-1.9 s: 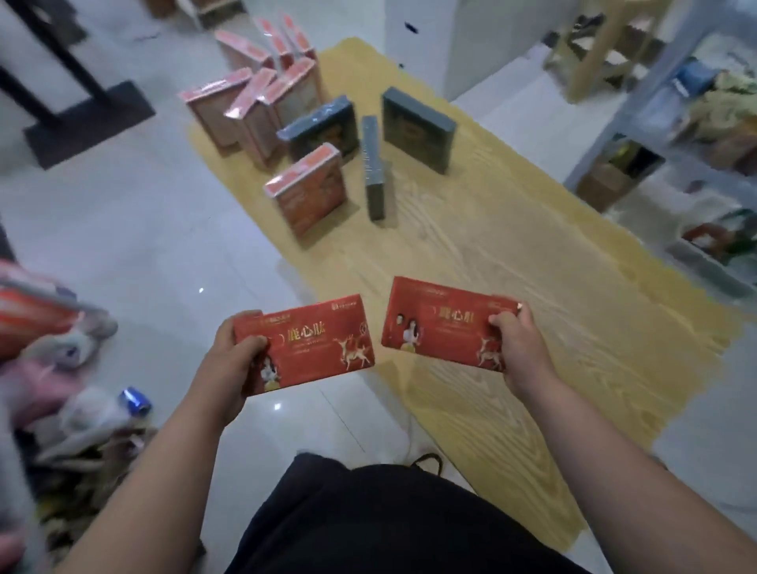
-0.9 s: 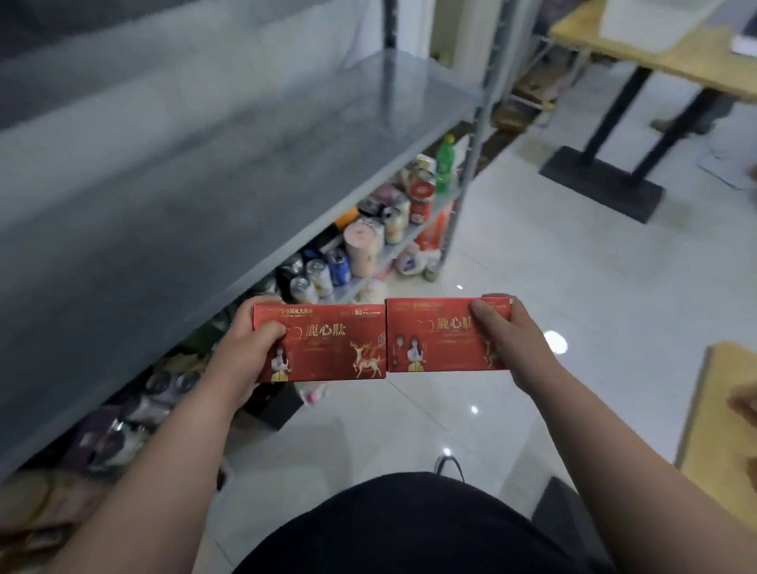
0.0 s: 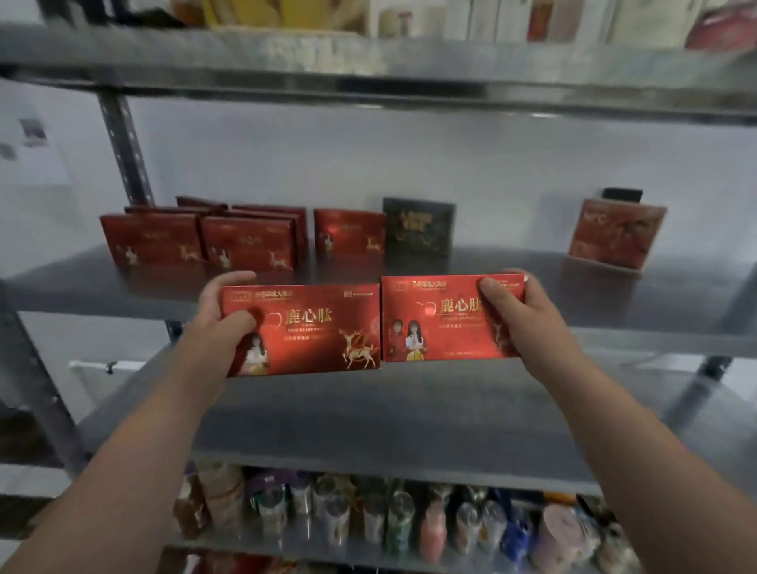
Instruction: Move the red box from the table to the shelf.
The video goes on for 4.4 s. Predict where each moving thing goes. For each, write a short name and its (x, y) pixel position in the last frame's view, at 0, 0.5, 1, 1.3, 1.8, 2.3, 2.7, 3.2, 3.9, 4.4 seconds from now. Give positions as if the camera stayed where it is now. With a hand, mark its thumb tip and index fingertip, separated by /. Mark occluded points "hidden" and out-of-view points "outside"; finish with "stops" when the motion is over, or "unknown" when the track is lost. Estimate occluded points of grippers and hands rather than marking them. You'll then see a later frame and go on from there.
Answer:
red box with deer print: (303, 329) (329, 259) (349, 259) (350, 259) (346, 251) (343, 250) (343, 250) (343, 250) (343, 250) hidden
red box with deer print: (453, 316) (436, 255) (390, 236) (358, 228) (359, 226) (359, 226) (359, 226) (359, 226) (359, 226) hidden
green box with gold lettering: (419, 226) (419, 226) (419, 226) (419, 226) (419, 226) (419, 226) (427, 227) (456, 228) (464, 221) hidden
left hand: (253, 321)/(257, 280) (294, 252)/(289, 220) (317, 259)/(322, 230) (321, 265)/(323, 230) (341, 251)/(334, 217) (471, 280)/(464, 269) (464, 281)/(464, 267) (463, 280)/(463, 268) (489, 302)/(483, 279) (635, 489)/(664, 463)
right hand: (484, 279)/(489, 279) (478, 231)/(473, 225) (415, 238)/(414, 227) (387, 232)/(381, 221) (403, 223)/(395, 212) (449, 223)/(460, 200) (451, 228)/(454, 203) (482, 230)/(482, 205) (505, 284)/(501, 279) (669, 525)/(680, 506)

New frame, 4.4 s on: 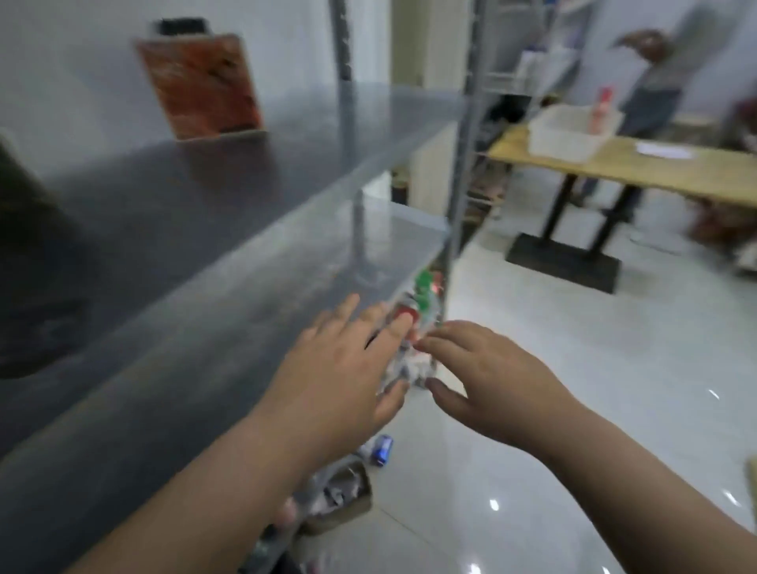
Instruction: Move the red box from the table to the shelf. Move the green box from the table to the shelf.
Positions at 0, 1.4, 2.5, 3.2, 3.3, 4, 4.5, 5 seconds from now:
green box with gold lettering: hidden outside outside (718, 421) (642, 394) (446, 368) (338, 420) (11, 249)
green box with gold lettering: hidden outside outside outside outside (528, 320) (415, 257) (234, 131)
left hand: (399, 385)/(395, 328) outside outside (679, 365)/(673, 374) (604, 341)/(606, 345) (382, 355)/(393, 361) (212, 461)/(233, 471) outside
right hand: (429, 381)/(421, 350) outside outside outside outside (553, 282)/(546, 290) (430, 196)/(433, 211) (262, 61)/(253, 6)

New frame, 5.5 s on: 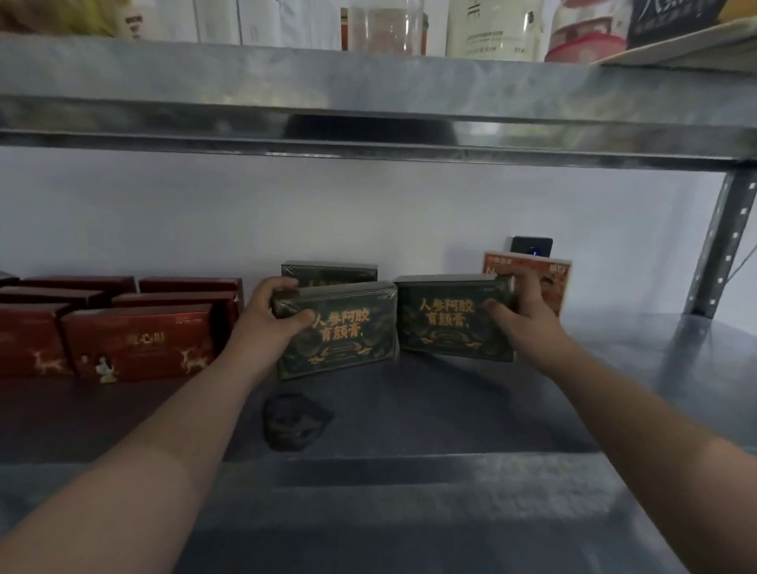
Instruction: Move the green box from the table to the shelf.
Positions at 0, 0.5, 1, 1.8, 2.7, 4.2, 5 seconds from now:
green box with gold lettering: (455, 316) (444, 309) (436, 303) stops
left hand: (317, 312)/(302, 285) (359, 337)/(352, 269) (333, 353)/(333, 287) (399, 398)/(399, 375) outside unknown
right hand: (487, 298)/(499, 274) (476, 312)/(460, 280) (445, 314)/(438, 268) (451, 399)/(440, 375) outside unknown

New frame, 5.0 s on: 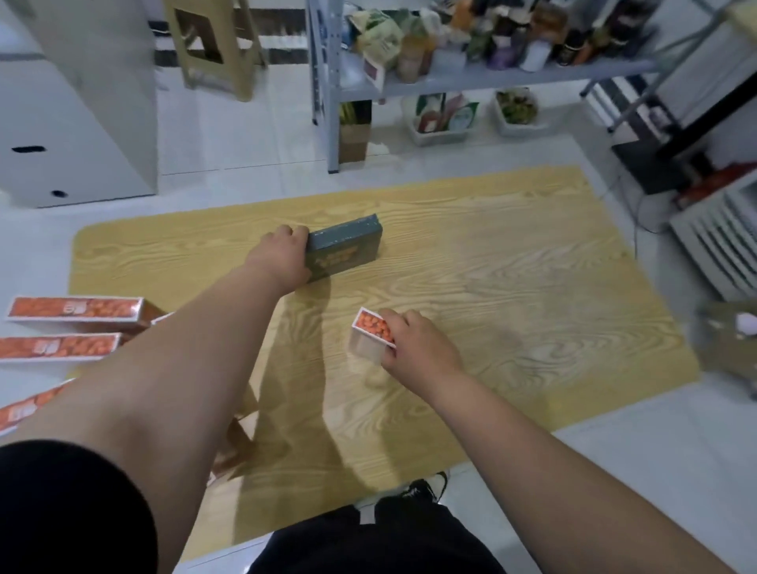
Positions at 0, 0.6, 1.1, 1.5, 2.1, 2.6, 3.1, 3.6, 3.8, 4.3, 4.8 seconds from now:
green box with gold lettering: (341, 247) (360, 329) (407, 468) (392, 562) outside outside hidden hidden hidden hidden hidden
orange NFC box: (376, 337) (447, 333) (463, 351) (418, 386) (414, 413) outside hidden hidden hidden hidden hidden
left hand: (305, 271)/(301, 236) (332, 351)/(320, 334) (334, 477)/(331, 478) outside outside outside unknown
right hand: (390, 348)/(384, 315) (466, 345)/(478, 331) (461, 331)/(470, 317) (421, 427)/(385, 404) (424, 435)/(384, 356) outside unknown

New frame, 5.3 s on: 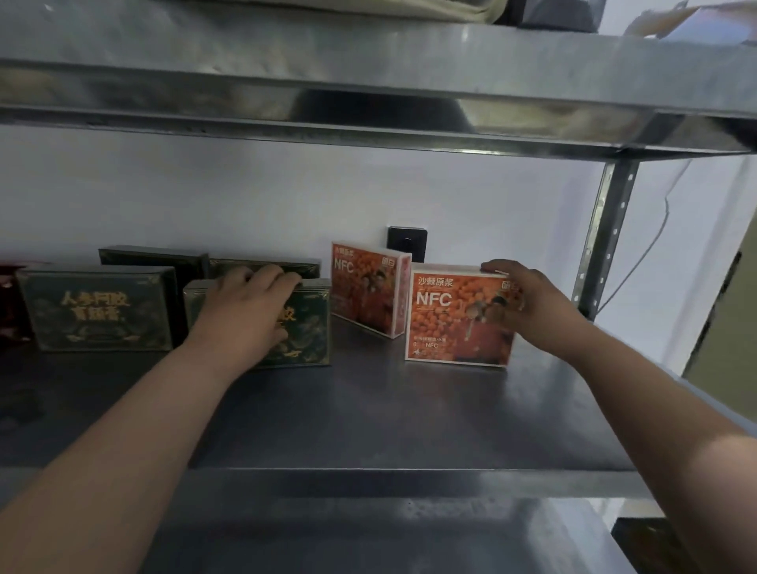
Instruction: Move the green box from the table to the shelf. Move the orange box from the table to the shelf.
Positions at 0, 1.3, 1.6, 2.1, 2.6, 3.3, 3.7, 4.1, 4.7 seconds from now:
green box with gold lettering: (260, 323) (259, 396) stops
orange NFC box: (461, 316) (469, 295) stops
left hand: (278, 344)/(288, 283) (414, 381)/(401, 360) (435, 410)/(430, 378) outside unknown
right hand: (488, 309)/(483, 267) (498, 309)/(520, 258) (492, 396)/(495, 382) outside unknown

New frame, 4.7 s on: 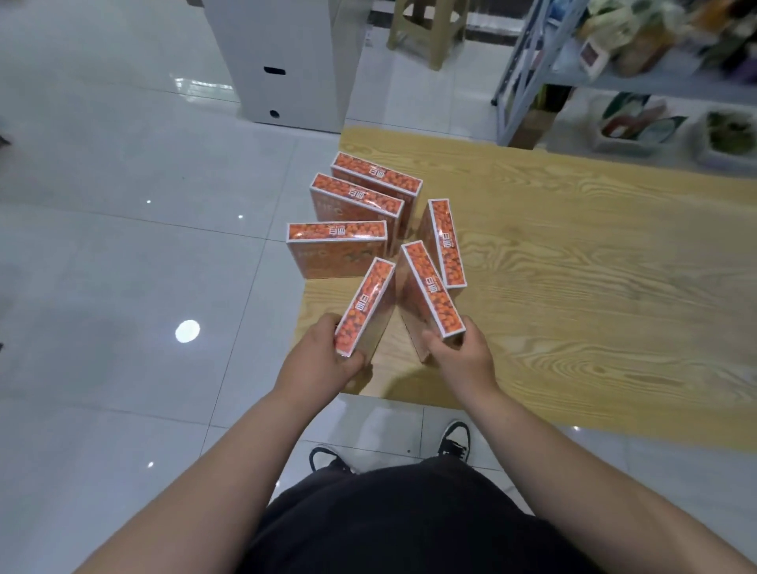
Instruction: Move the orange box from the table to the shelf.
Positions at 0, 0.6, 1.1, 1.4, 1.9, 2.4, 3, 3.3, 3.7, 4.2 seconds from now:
orange NFC box: (367, 310) (309, 339) (354, 376) (331, 518) outside outside hidden hidden hidden hidden
orange NFC box: (428, 296) (376, 348) (431, 365) (404, 451) outside outside hidden hidden hidden hidden
left hand: (359, 351)/(347, 331) (302, 324)/(282, 326) (358, 385)/(302, 365) (350, 530)/(241, 537) outside outside unknown
right hand: (425, 332)/(436, 325) (377, 343)/(397, 337) (419, 344)/(406, 321) (382, 439)/(358, 413) outside outside unknown

